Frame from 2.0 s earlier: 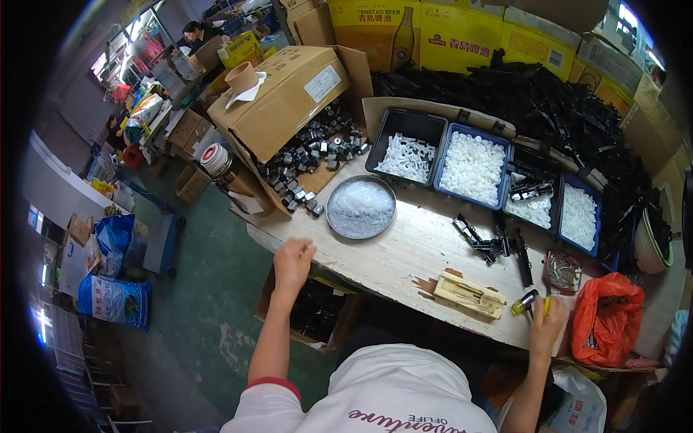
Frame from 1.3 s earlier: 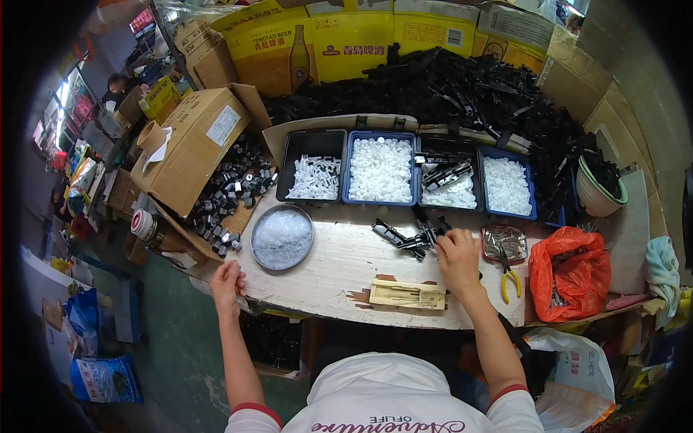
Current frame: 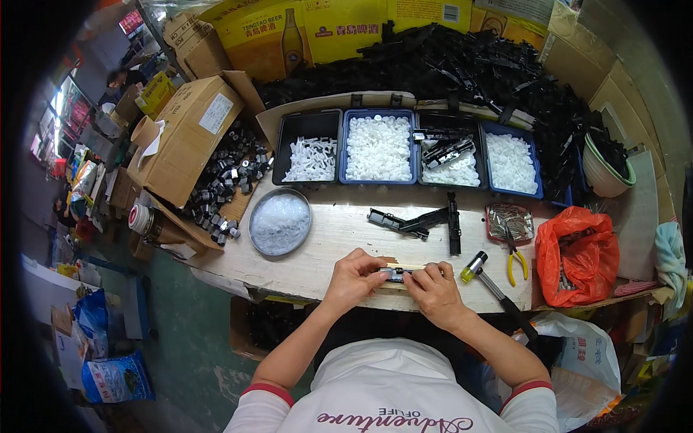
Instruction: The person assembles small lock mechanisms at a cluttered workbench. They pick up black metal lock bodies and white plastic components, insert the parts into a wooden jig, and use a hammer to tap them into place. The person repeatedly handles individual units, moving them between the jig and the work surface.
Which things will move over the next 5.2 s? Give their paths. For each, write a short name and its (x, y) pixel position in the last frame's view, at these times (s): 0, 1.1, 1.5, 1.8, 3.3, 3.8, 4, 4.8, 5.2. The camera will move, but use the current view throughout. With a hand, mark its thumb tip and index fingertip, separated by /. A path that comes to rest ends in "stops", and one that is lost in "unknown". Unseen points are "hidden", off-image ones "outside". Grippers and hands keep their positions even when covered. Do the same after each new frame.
white plastic roller: hidden hidden hidden (383, 152) (409, 259) (404, 264) (402, 264) (397, 271) hidden
left hand: (387, 274)/(386, 268) (389, 257)/(385, 250) (391, 161)/(383, 157) (383, 162)/(383, 147) (412, 271)/(414, 250) (403, 271)/(406, 259) (401, 272)/(404, 260) (394, 278)/(394, 266) (441, 196)/(436, 189)
right hand: (416, 292)/(409, 276) (481, 252)/(485, 242) (516, 244)/(521, 238) (505, 225)/(506, 219) (419, 264)/(418, 262) (409, 269)/(413, 266) (408, 268)/(411, 266) (413, 274)/(409, 268) (509, 233)/(513, 231)

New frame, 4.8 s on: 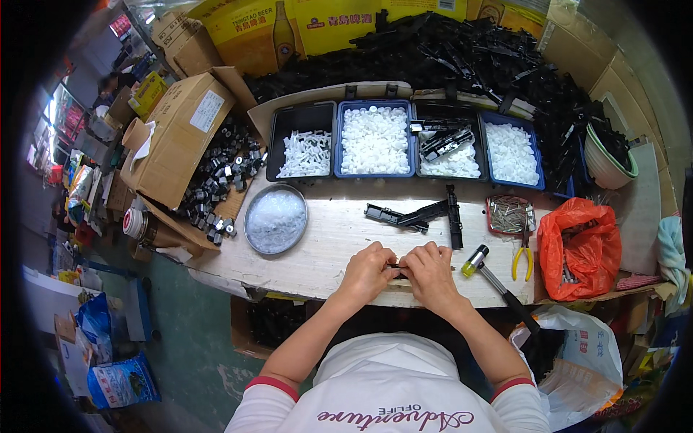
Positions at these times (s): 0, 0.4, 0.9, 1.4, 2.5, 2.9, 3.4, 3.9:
small white plastic part: hidden hidden (434, 153) (441, 183) (415, 258) (399, 269) hidden hidden
left hand: (393, 274)/(393, 262) (439, 188)/(434, 182) (434, 157)/(435, 152) (442, 184)/(442, 184) (407, 259)/(412, 254) (395, 281)/(397, 263) (399, 277)/(400, 266) (497, 168)/(494, 162)
right hand: (412, 270)/(408, 264) (510, 225)/(513, 223) (503, 216)/(502, 216) (492, 213)/(494, 216) (423, 263)/(424, 258) (413, 278)/(412, 275) (472, 243)/(473, 238) (499, 223)/(500, 218)

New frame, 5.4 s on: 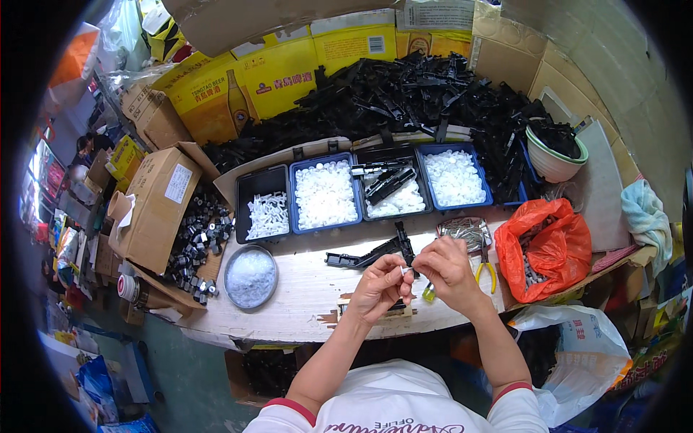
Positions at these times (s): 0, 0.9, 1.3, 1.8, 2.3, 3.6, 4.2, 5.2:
small white plastic part: (405, 271) (384, 293) (372, 306) (373, 306) hidden hidden hidden hidden
white plastic plunger: hidden hidden hidden hidden hidden (268, 204) (257, 275) (344, 296)
small metal spring: hidden hidden hidden hidden hidden hidden (546, 233) (364, 295)
left hand: (396, 268)/(402, 262) (379, 296)/(379, 289) (369, 311)/(368, 305) (371, 315)/(369, 311) (375, 314)/(375, 306) (268, 208)/(269, 208) (262, 284)/(264, 278) (337, 301)/(335, 295)
right hand: (420, 269)/(419, 266) (391, 300)/(392, 295) (390, 309)/(390, 306) (384, 312)/(383, 309) (471, 258)/(471, 255) (539, 238)/(541, 231) (542, 234)/(550, 218) (376, 303)/(368, 291)

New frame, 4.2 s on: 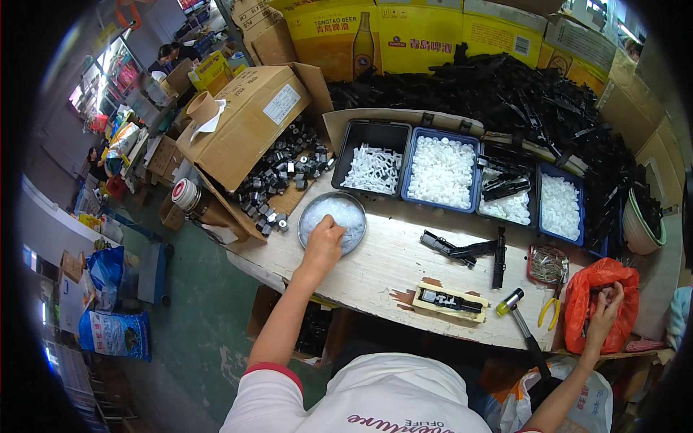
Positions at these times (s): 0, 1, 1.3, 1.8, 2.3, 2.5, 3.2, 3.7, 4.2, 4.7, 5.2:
long black lock cover: (499, 259) (499, 259) (499, 259) (499, 259) (499, 259) (499, 259) (499, 259) (499, 259) (489, 255) (467, 222) (467, 222)
white plastic plunger: (338, 225) (431, 281) (439, 289) (455, 301) (455, 302) (454, 302) (456, 305) (456, 305) hidden hidden hidden
small metal spring: (610, 294) (457, 288) (455, 292) (464, 305) (472, 306) stops
left hand: (339, 236)/(344, 231) (423, 283)/(424, 277) (430, 294)/(433, 285) (443, 306)/(451, 298) (446, 307)/(450, 290) (446, 307)/(451, 288) (441, 308)/(449, 305) (439, 308)/(447, 305) (438, 311)/(447, 307) stops
right hand: (605, 294)/(617, 282) (459, 299)/(458, 285) (459, 302)/(458, 288) (469, 312)/(467, 298) (478, 314)/(479, 302) (473, 312)/(475, 301) (479, 319)/(474, 310) (502, 290)/(496, 286) (489, 269)/(494, 262) (497, 204)/(500, 204) (522, 119)/(525, 115)

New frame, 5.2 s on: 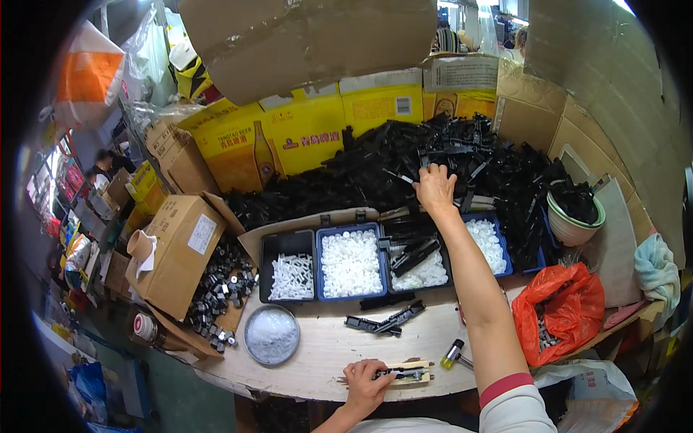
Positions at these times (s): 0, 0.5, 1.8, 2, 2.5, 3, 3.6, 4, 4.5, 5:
yellow-faced hammer: (470, 365) (470, 365) (470, 365) (470, 365) (477, 370) (452, 387) (450, 385) (428, 378) (410, 376) (451, 368)
long black lock cover: (424, 166) (418, 310) (383, 372) (384, 372) (394, 374) (394, 374) (394, 374) (394, 374) (394, 374) (402, 372)
left hand: (388, 382)/(394, 377) (386, 362)/(373, 342) (347, 375)/(342, 362) (354, 375)/(350, 362) (371, 383)/(399, 376) (373, 380)/(398, 373) (370, 379)/(397, 367) (372, 378)/(377, 353) (364, 389)/(345, 364) (393, 378)/(398, 358)
right hand: (418, 182)/(420, 176) (421, 312)/(415, 301) (395, 379)/(380, 365) (394, 379)/(378, 364) (466, 363)/(468, 351) (432, 380)/(436, 374) (426, 376)/(435, 373) (403, 368)/(411, 365) (381, 366)/(392, 365) (470, 347)/(474, 338)

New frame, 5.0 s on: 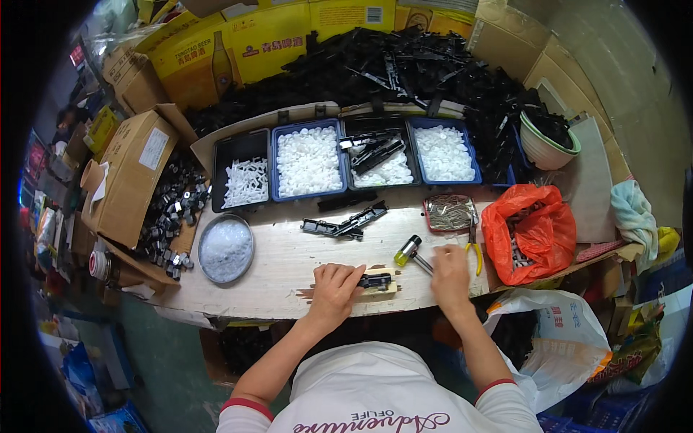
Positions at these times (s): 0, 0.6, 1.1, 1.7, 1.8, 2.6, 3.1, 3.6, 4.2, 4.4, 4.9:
yellow-handled pliers: (474, 251) (437, 272) (367, 299) (340, 307) (384, 276) (472, 252) stops
black lock body: (367, 281) (309, 299) (295, 302) (246, 356) hidden hidden hidden hidden hidden hidden hidden
black lock body: (324, 228) (324, 228) (324, 228) (324, 228) (324, 228) (324, 228) (321, 238) (356, 283) (353, 282) (354, 282) (363, 282)
long black lock cover: (367, 279) (325, 297) (320, 299) (268, 353) hidden hidden hidden hidden hidden hidden hidden
small metal latch head: hidden (335, 270) (336, 285) (290, 331) hidden hidden hidden hidden hidden hidden hidden
small metal latch head: hidden hidden hidden hidden hidden (189, 264) (215, 280) (305, 277) (332, 283) stops
left hand: (358, 290)/(362, 266) (332, 280)/(334, 265) (338, 293)/(334, 279) (283, 332)/(286, 327) (258, 337)/(249, 324) (190, 272)/(188, 264) (218, 285)/(214, 272) (302, 282)/(305, 272) (332, 286)/(329, 279) (335, 285)/(332, 277) (329, 244)/(322, 238)
right hand: (438, 259)/(442, 249) (427, 272)/(434, 272) (366, 311)/(376, 304) (349, 315)/(358, 307) (380, 287)/(389, 281) (409, 238)/(405, 231) (326, 238)/(323, 234) (372, 293)/(359, 285) (353, 292)/(341, 274) (355, 289)/(346, 274) (414, 240)/(414, 233)

